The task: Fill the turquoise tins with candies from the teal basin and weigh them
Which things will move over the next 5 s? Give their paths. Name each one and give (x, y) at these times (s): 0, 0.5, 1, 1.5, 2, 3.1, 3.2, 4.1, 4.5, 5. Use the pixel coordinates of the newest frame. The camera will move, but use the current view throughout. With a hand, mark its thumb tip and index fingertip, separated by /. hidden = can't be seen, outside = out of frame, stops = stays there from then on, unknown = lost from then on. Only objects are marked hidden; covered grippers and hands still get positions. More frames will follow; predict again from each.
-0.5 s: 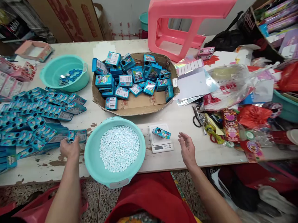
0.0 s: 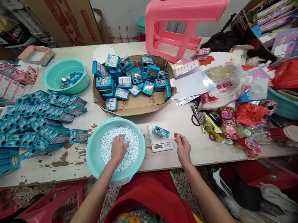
turquoise candy tin: (161, 132) (159, 132) (131, 150) (131, 146) (154, 140) (163, 131) stops
turquoise candy tin: (122, 94) (122, 94) (122, 94) (122, 94) (122, 94) (127, 126) (126, 132) (131, 148) (130, 147) (123, 154)
right hand: (178, 137)/(176, 134) (154, 136)/(158, 128) (128, 156)/(127, 148) (128, 151)/(127, 143) (150, 141)/(152, 133) (152, 141)/(156, 131) (146, 145)/(150, 133) (130, 153)/(133, 145) (127, 152)/(129, 144) (120, 159)/(120, 152)

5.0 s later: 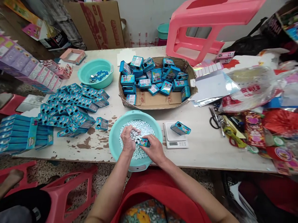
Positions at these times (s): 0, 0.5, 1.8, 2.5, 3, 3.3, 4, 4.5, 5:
turquoise candy tin: (142, 142) (144, 143) (153, 132) (145, 140) (141, 140) (142, 141) (145, 139) (146, 140) (151, 139)
left hand: (132, 127)/(134, 130) (136, 127)/(135, 128) (155, 147)/(155, 143) (134, 134)/(133, 136) (128, 126)/(130, 130) (130, 124)/(132, 130) (134, 123)/(134, 126) (132, 124)/(134, 124) (140, 150)/(141, 148)
right hand: (142, 145)/(142, 138) (143, 145)/(144, 138) (152, 136)/(156, 130) (143, 143)/(146, 136) (139, 145)/(141, 138) (140, 144)/(142, 137) (144, 143)/(145, 137) (145, 143)/(147, 136) (148, 143)/(152, 136)

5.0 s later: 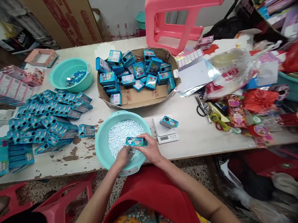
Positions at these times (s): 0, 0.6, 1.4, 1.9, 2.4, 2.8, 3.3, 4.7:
turquoise candy tin: (169, 122) (169, 122) (169, 122) (169, 122) (169, 122) (169, 122) (169, 122) (79, 144)
turquoise candy tin: (136, 142) (149, 146) (206, 135) (203, 136) (205, 138) (203, 139) (200, 138) (168, 123)
left hand: (131, 152)/(131, 150) (129, 129)/(127, 137) (168, 99)/(168, 107) (168, 100)/(170, 107) (158, 108)/(157, 110) (163, 120)/(163, 118) (171, 124)/(171, 120) (127, 129)/(127, 129)
right hand: (134, 147)/(137, 138) (151, 153)/(154, 141) (209, 136)/(214, 132) (206, 135)/(210, 132) (208, 139)/(212, 135) (206, 140)/(211, 136) (203, 137)/(208, 134) (184, 132)/(186, 129)

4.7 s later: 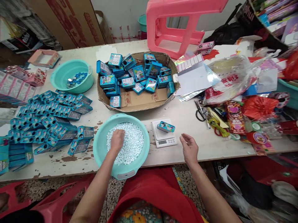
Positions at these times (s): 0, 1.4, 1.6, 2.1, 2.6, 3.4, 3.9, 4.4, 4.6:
turquoise candy tin: (166, 127) (134, 144) (133, 144) (150, 138) (167, 128) stops
turquoise candy tin: (115, 102) (115, 102) (115, 102) (115, 102) (114, 100) (137, 138) (146, 145) (146, 135) (146, 134)
left hand: (124, 132)/(125, 132) (111, 131)/(117, 139) (110, 130)/(117, 138) (120, 133)/(121, 134) (126, 102)/(118, 95) (129, 134)/(141, 135) (136, 142)/(144, 146) (130, 125)/(128, 124) (142, 142)/(142, 141)
right hand: (181, 137)/(183, 134) (130, 149)/(130, 141) (130, 148)/(130, 140) (147, 140)/(149, 132) (169, 130)/(177, 120) (150, 143)/(155, 128) (141, 157)/(141, 144) (150, 134)/(151, 131) (148, 133)/(148, 132)

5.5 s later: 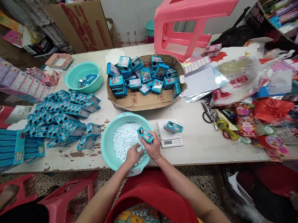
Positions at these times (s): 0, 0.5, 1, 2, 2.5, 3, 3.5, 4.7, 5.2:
turquoise candy tin: (145, 135) (136, 145) (133, 147) (134, 146) (135, 145) (141, 136) (136, 141) (130, 143) (145, 145)
left hand: (144, 150)/(142, 147) (122, 135)/(123, 134) (123, 132)/(124, 137) (122, 131)/(126, 137) (110, 132)/(118, 134) (142, 160)/(140, 158) (122, 137)/(122, 140) (115, 128)/(118, 134) (115, 125)/(119, 130)
right hand: (142, 138)/(146, 133) (134, 149)/(134, 142) (129, 152)/(131, 143) (132, 149)/(132, 142) (134, 150)/(136, 142) (139, 139)/(142, 134) (135, 145)/(136, 138) (129, 147)/(129, 140) (143, 152)/(145, 143)

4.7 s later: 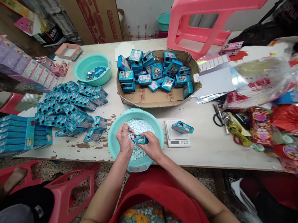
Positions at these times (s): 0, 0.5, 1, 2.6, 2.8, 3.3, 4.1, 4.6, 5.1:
turquoise candy tin: (183, 128) (183, 128) (183, 128) (141, 139) (140, 139) (158, 135) (183, 128) stops
turquoise candy tin: (140, 139) (157, 143) (213, 140) hidden hidden hidden (217, 140) stops
left hand: (126, 123)/(129, 129) (126, 120)/(129, 125) (142, 129)/(142, 131) (128, 129)/(135, 133) unknown
right hand: (138, 143)/(139, 136) (155, 150)/(157, 140) (213, 140)/(220, 141) (139, 146)/(139, 137) (139, 146)/(139, 138) unknown

